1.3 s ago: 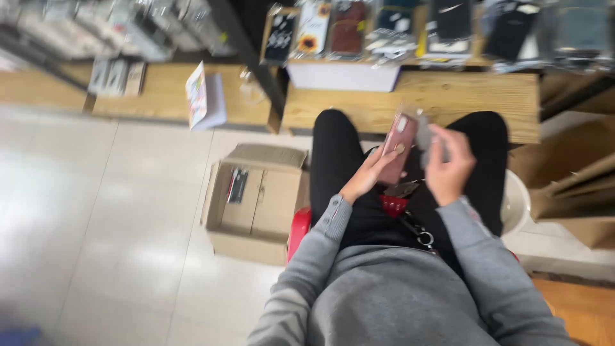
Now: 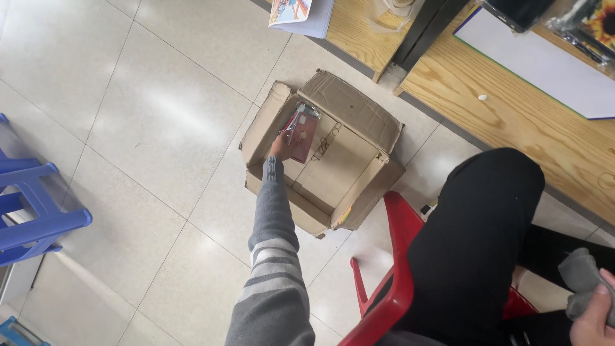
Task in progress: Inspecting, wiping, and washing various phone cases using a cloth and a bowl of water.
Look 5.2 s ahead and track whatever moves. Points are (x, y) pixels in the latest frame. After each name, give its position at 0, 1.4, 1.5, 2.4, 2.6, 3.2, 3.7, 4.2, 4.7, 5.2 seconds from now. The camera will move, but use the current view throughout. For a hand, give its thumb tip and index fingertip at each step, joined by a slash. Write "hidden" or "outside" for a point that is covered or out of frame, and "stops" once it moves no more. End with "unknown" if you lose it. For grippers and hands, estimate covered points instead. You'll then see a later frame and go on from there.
pink phone case in plastic wrap: (302, 136) (299, 121) stops
black phone case with white print in plastic wrap: (519, 10) (519, 10) (519, 10) (601, 55) (592, 168) (601, 264) (600, 289) (593, 286) (588, 260) (600, 275)
gray wiping cloth: (583, 281) (579, 279) (583, 277) outside outside outside outside outside outside outside
left hand: (303, 139)/(297, 134) (303, 140)/(300, 137) (336, 128)/(338, 121) (559, 126)/(554, 96) (560, 230)/(565, 189) (558, 305)/(588, 288) (550, 313)/(574, 308) (543, 304)/(556, 303) (542, 290)/(554, 286) (548, 303)/(562, 299)
right hand: (605, 287)/(601, 274) (598, 275)/(594, 265) (599, 277)/(596, 268) outside outside outside outside outside outside outside

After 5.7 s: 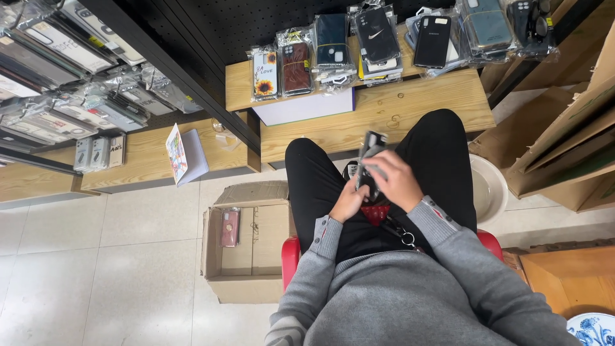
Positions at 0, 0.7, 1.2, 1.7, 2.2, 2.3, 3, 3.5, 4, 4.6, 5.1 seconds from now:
black phone case with white print in plastic wrap: (369, 161) (370, 164) (365, 159) (367, 157) (359, 153) (365, 158) (380, 166) (360, 155) (372, 163) (346, 152) (355, 154)
gray wiping cloth: (371, 163) (382, 169) (372, 173) (373, 168) (365, 172) (376, 162) (395, 154) (373, 162) (396, 154) (372, 174) (368, 166)
left hand: (369, 191)/(375, 179) (369, 188)/(369, 163) (367, 184)/(365, 158) (363, 170)/(370, 174) (346, 162)/(368, 169) (350, 163)/(371, 174) (371, 173)/(376, 173) (348, 158)/(367, 163) (355, 168)/(373, 180) (329, 157)/(351, 160) (339, 157)/(362, 161)
right hand: (369, 168)/(362, 162) (372, 164)/(367, 158) (366, 172)/(360, 166) (365, 171)/(358, 164) (364, 175)/(357, 169) (371, 167)/(364, 160) (387, 150)/(384, 143) (368, 167)/(361, 161) (388, 149)/(385, 142) (363, 173)/(357, 169) (364, 172)/(357, 166)

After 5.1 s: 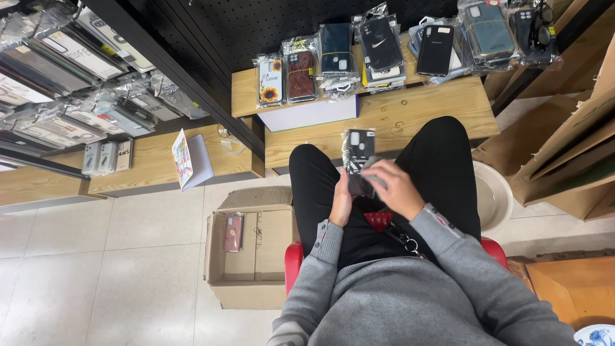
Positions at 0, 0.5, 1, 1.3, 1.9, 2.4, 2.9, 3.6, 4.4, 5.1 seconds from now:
black phone case with white print in plastic wrap: (359, 161) (379, 171) (383, 171) (372, 169) (370, 167) (354, 162) (364, 165) (359, 162) (367, 165) (345, 159)
gray wiping cloth: (372, 173) (395, 162) (400, 158) (392, 163) (395, 163) (384, 177) (394, 169) (389, 174) (395, 166) (379, 181)
left hand: (343, 164)/(366, 168) (362, 180)/(373, 183) (369, 184)/(379, 183) (358, 175)/(370, 180) (356, 167)/(370, 171) (342, 164)/(358, 169) (349, 165)/(367, 173) (346, 164)/(364, 170) (356, 165)/(371, 171) (333, 164)/(348, 163)
right hand: (368, 179)/(361, 173) (388, 160)/(385, 153) (395, 154)/(393, 147) (385, 159)/(381, 153) (387, 157)/(383, 151) (372, 171)/(368, 166) (385, 158)/(382, 154) (379, 166)/(373, 162) (386, 158)/(383, 154) (369, 178)/(365, 174)

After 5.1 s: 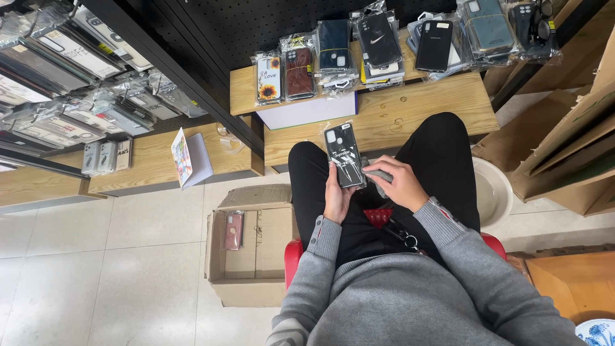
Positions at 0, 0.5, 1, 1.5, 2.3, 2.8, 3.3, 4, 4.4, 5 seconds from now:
black phone case with white print in plastic wrap: (344, 156) (346, 156) (368, 164) (373, 164) (345, 155) (363, 162) (357, 161) (376, 169) (379, 174) (370, 177)
gray wiping cloth: (379, 177) (360, 172) (375, 166) (378, 167) (356, 164) (375, 139) (368, 140) (394, 134) (389, 135) (376, 145)
left hand: (332, 160)/(348, 160) (332, 164)/(350, 159) (349, 168)/(374, 171) (351, 167)/(376, 170) (331, 165)/(351, 162) (348, 166)/(369, 167) (339, 161)/(364, 166) (364, 168)/(384, 175) (370, 171)/(385, 180) (357, 167)/(380, 170)
right hand: (368, 174)/(364, 171) (359, 187)/(352, 184) (370, 172)/(363, 167) (371, 170)/(365, 164) (357, 186)/(349, 181) (376, 166)/(365, 150) (372, 166)/(364, 152) (393, 150)/(388, 138) (386, 154)/(379, 142) (373, 165)/(362, 155)

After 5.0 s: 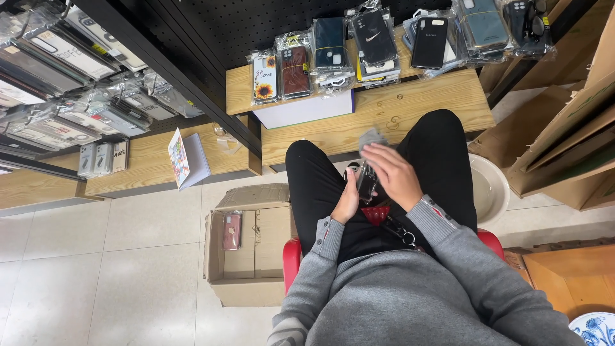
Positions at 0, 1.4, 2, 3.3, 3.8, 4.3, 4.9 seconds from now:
black phone case with white print in plastic wrap: (367, 175) (366, 166) (357, 161) (364, 160) (360, 160) stops
gray wiping cloth: (372, 142) (381, 136) (375, 138) (370, 153) (356, 152) stops
left hand: (353, 165)/(377, 168) (352, 169)/(358, 163) (342, 164)/(354, 163) (348, 161)/(365, 158) (339, 166)/(356, 160) (338, 164)/(360, 158) (337, 161)/(359, 160)
right hand: (369, 163)/(359, 153) (380, 151)/(372, 140) (377, 152)/(369, 142) (371, 165)/(359, 153) (360, 173)/(347, 165) (360, 173)/(349, 168) (362, 171)/(349, 161)

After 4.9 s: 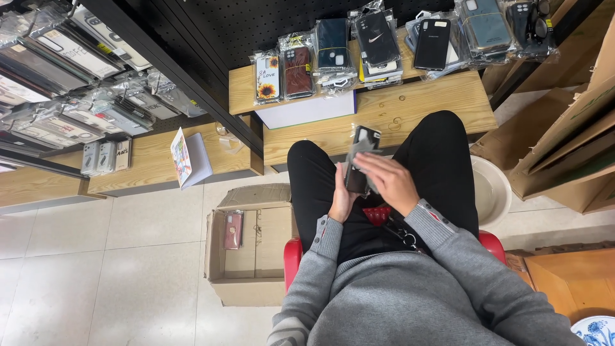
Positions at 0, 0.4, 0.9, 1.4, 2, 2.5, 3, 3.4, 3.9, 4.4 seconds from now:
black phone case with white print in plastic wrap: (361, 160) (365, 164) (359, 160) (372, 164) (351, 153) (361, 156) (368, 161) (373, 161) (375, 166) (363, 158)
gray wiping cloth: (359, 153) (377, 142) (356, 161) (388, 140) (360, 157) (366, 145) (375, 143) (366, 146) (384, 135) (387, 154)
left hand: (340, 162)/(362, 161) (348, 162)/(372, 169) (348, 169)/(361, 169) (372, 174)/(366, 153) (342, 163)/(342, 154) (349, 163)/(348, 151) (357, 163)/(356, 151) (361, 167)/(361, 156) (373, 170)/(372, 154) (351, 162)/(351, 152)
right hand: (365, 172)/(352, 162) (376, 161)/(365, 149) (360, 178)/(347, 170) (390, 149)/(382, 138) (367, 171)/(355, 163) (373, 165)/(360, 154) (376, 162)/(365, 150) (371, 166)/(359, 156) (382, 156)/(373, 143) (401, 143)/(397, 136)

